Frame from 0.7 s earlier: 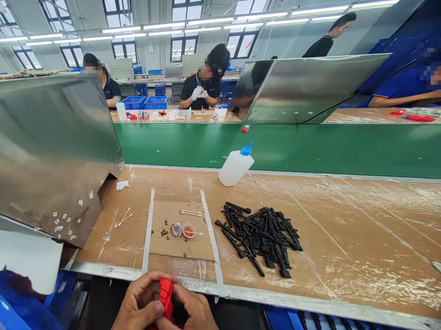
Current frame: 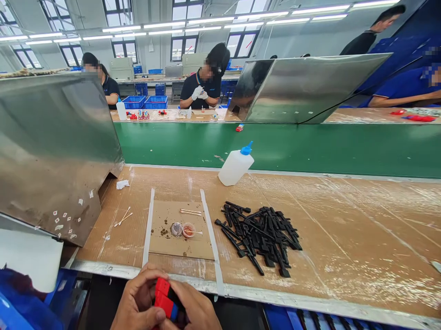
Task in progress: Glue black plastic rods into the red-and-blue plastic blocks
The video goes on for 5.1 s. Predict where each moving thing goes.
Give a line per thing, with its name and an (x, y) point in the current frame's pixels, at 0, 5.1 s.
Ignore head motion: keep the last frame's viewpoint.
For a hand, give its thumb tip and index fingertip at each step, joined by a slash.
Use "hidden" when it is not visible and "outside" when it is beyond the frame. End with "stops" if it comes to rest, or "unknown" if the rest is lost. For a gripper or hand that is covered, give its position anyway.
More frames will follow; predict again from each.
left hand: (159, 313)/(165, 277) (117, 278)/(116, 258)
right hand: (162, 308)/(162, 286) (207, 220)/(206, 218)

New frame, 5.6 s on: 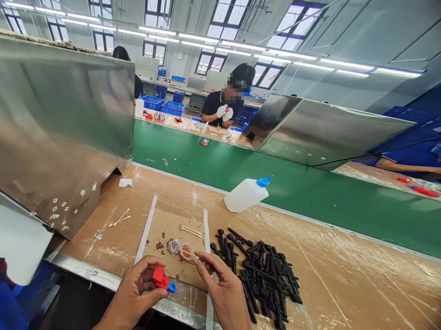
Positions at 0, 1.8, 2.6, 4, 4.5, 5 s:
red-and-blue plastic block: (163, 280) (108, 236) stops
black plastic rod: hidden (161, 294) (162, 284) (167, 283) stops
cotton swab glue applicator: (192, 255) (187, 255) (196, 255) (186, 289) stops
left hand: (167, 290)/(164, 268) (170, 303)/(174, 293) (159, 284)/(169, 280) stops

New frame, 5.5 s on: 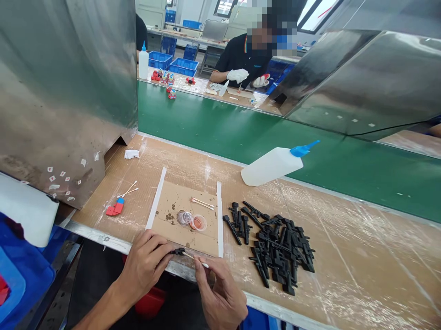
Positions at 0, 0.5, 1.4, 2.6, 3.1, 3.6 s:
red-and-blue plastic block: (116, 208) (116, 208) (116, 208) (164, 260) (167, 268) (161, 262)
black plastic rod: (176, 251) (176, 252) (181, 272) hidden hidden hidden
cotton swab glue applicator: (196, 260) (210, 250) (208, 221) stops
left hand: (169, 252)/(176, 249) (169, 252)/(177, 249) (171, 273)/(175, 262) (163, 260)/(165, 245) (169, 287)/(170, 253) (163, 262)/(166, 260)
right hand: (196, 265)/(199, 262) (212, 250)/(220, 246) (187, 272)/(177, 260) unknown

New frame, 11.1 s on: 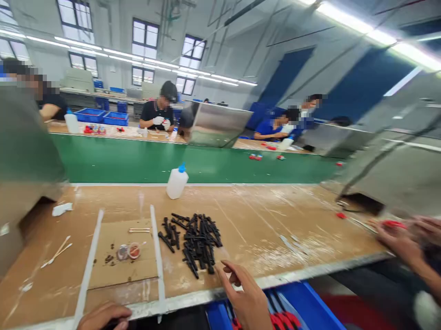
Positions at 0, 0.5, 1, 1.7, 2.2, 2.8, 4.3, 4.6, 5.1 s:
black plastic rod: (209, 262) (178, 284) (126, 320) (118, 303) (121, 302) (122, 300) (122, 300) (122, 302) (124, 298)
cotton swab glue applicator: (140, 247) (140, 247) (140, 247) (139, 250) (146, 251) (149, 288) (150, 285) (155, 257) (135, 290)

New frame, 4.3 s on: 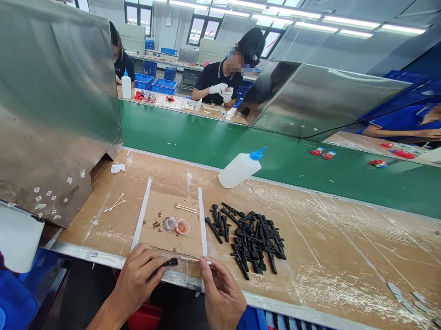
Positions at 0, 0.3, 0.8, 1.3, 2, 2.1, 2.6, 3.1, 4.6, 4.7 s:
black plastic rod: (169, 263) (168, 264) (170, 261) (169, 262) (170, 263) (171, 263) (169, 262) (170, 263) (157, 255) (155, 254)
cotton swab glue applicator: (195, 260) (205, 238) (182, 260) (179, 262) (182, 262) (182, 261) (180, 264) (197, 244) (189, 225) (189, 225)
left hand: (162, 264)/(171, 260) (161, 264)/(170, 260) (162, 265)/(169, 260) (162, 265)/(170, 259) (162, 266)/(170, 259) (162, 266)/(170, 259) (162, 266)/(170, 259) (161, 265)/(170, 261) (151, 258)/(154, 258) (150, 256)/(152, 263)
right hand: (201, 262)/(203, 259) (210, 235)/(211, 226) (191, 267)/(183, 261) (188, 269)/(180, 265) (193, 268)/(185, 264) (191, 267)/(183, 266) (190, 267)/(183, 271) (201, 250)/(198, 246) unknown

